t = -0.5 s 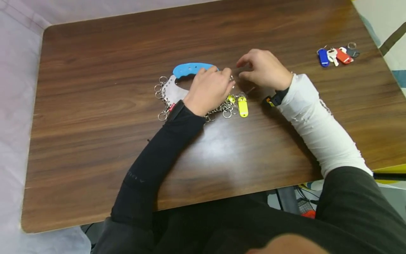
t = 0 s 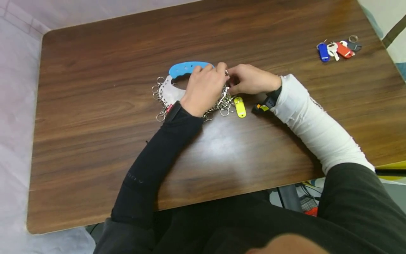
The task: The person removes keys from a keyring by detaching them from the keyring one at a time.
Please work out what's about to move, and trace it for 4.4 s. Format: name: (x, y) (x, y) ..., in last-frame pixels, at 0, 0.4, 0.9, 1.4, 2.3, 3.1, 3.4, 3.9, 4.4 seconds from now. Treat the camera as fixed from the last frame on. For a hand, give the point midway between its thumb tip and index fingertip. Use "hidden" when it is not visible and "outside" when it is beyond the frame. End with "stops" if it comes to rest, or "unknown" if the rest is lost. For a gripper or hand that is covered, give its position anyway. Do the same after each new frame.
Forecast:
key with yellow tag: hidden hidden (229, 99) (243, 87) (238, 81) (234, 77) stops
left hand: (224, 75) (224, 73) (222, 67) (216, 74) (221, 73) (221, 69) (223, 69) (225, 74) (222, 71)
right hand: (228, 90) (228, 92) (227, 89) (230, 77) (225, 76) (228, 71) stops

